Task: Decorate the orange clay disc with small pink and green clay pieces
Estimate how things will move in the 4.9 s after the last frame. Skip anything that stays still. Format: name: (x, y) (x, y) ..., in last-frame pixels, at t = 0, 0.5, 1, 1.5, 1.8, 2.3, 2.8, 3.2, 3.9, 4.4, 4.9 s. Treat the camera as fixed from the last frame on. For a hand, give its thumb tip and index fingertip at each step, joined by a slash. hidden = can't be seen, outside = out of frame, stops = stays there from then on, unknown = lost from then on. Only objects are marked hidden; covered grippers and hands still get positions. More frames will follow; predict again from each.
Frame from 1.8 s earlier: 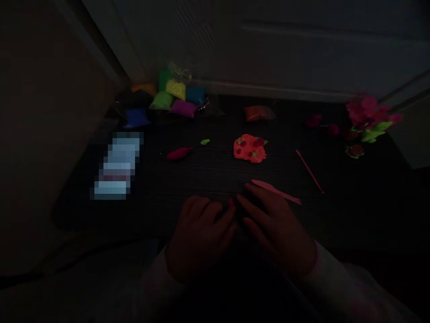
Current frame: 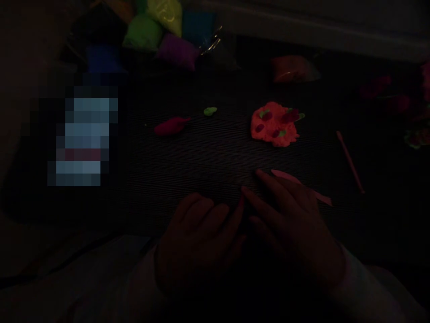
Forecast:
small pink clay piece: (243, 196) (242, 194) (246, 192) (247, 190) (244, 197) (246, 191) (245, 192) (246, 187) (244, 186) (248, 182) (248, 178)
left hand: (241, 233)/(242, 212) (240, 233)/(242, 210) (239, 233)/(242, 210) (240, 233)/(244, 209) (241, 232)/(246, 210) (245, 230)/(246, 198) (244, 230)/(245, 198) (239, 232)/(239, 212) (229, 223)/(230, 216) (239, 219)/(245, 189) (250, 222)/(248, 184)
right hand: (251, 217)/(241, 191) (256, 220)/(242, 197) (257, 221)/(243, 202) (259, 219)/(248, 197) (257, 216)/(247, 192) (256, 214)/(247, 190) (254, 215)/(246, 190) (254, 218)/(244, 194) (246, 220)/(235, 196) (263, 209)/(252, 186) (259, 199)/(249, 176)

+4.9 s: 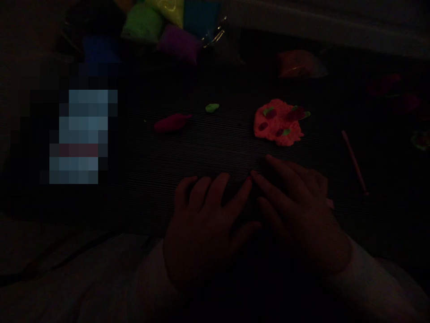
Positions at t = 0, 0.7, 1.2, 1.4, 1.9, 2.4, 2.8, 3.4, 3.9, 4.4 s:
small pink clay piece: (251, 177) (248, 180) (248, 179) (248, 180) (249, 180) (248, 179) (248, 180) (246, 181) stops
left hand: (252, 221)/(250, 184) (250, 222)/(247, 187) (249, 223)/(248, 187) (250, 222)/(248, 187) (250, 222)/(248, 185) (250, 221)/(248, 185) (248, 223)/(248, 187) (249, 223)/(247, 186) (248, 223)/(247, 188) (246, 226)/(243, 193)

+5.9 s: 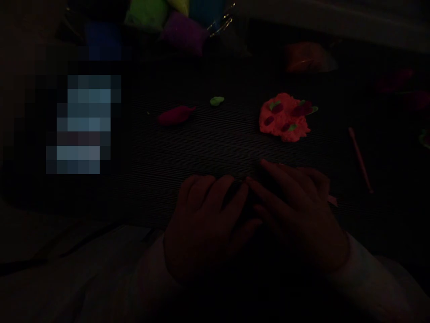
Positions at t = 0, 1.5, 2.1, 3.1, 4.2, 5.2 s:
small pink clay piece: (246, 181) (244, 185) (240, 192) (240, 190) (245, 186) (273, 214)
left hand: (250, 219)/(246, 186) (247, 224)/(243, 196) (242, 222)/(238, 205) (232, 221)/(233, 210) (226, 224)/(228, 215) (250, 217)/(269, 211)
right hand: (254, 206)/(247, 183) (257, 207)/(248, 185) (254, 212)/(243, 193) (248, 216)/(241, 193) (251, 212)/(246, 186) (282, 226)/(276, 216)

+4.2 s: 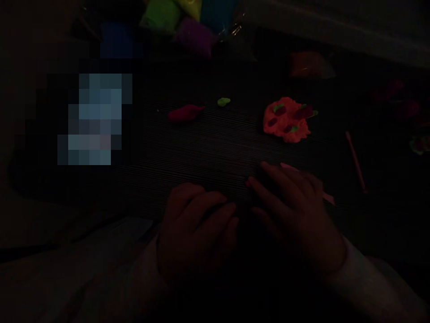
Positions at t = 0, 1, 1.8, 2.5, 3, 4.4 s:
small pink clay piece: (248, 183) (277, 205) (321, 211) (327, 188) (297, 126) (277, 124)
left hand: (231, 217)/(233, 208) (256, 208)/(273, 203) (309, 208)/(328, 215) (317, 190)/(331, 193) (268, 123)/(274, 109) (273, 123)/(275, 119)
right hand: (253, 208)/(249, 183) (285, 217)/(281, 206) (331, 227)/(331, 213) (341, 202)/(338, 189) (304, 126)/(301, 115) (283, 127)/(279, 123)

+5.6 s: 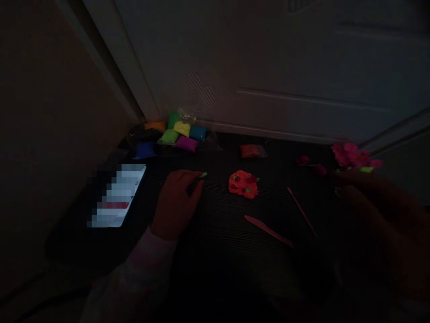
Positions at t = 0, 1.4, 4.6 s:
green clay lump: (203, 176) (231, 279) (209, 180)
left hand: (202, 181)/(203, 173) (236, 282)/(234, 281) (220, 195)/(223, 187)
right hand: (338, 192)/(335, 177) (316, 288)/(308, 282) (256, 248)/(252, 238)

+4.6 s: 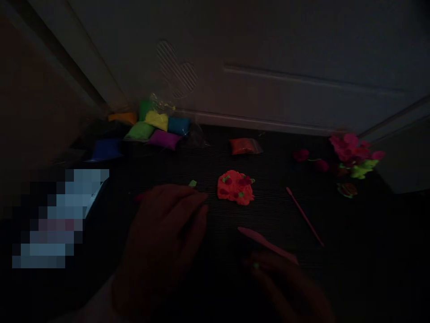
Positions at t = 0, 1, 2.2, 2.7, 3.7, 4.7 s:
tiny green clay bit: (256, 266) hidden (231, 262) (228, 269) (235, 277) (238, 203)
left hand: (202, 211)/(208, 198) (197, 261)/(209, 257) (200, 261)/(209, 257) (200, 262)/(209, 257) (201, 262)/(210, 256) (211, 216)/(215, 209)
right hand: (254, 276)/(247, 263) (233, 314)/(223, 276) (234, 311)/(227, 265) (235, 314)/(226, 269) outside/(245, 280) (244, 206)/(238, 201)

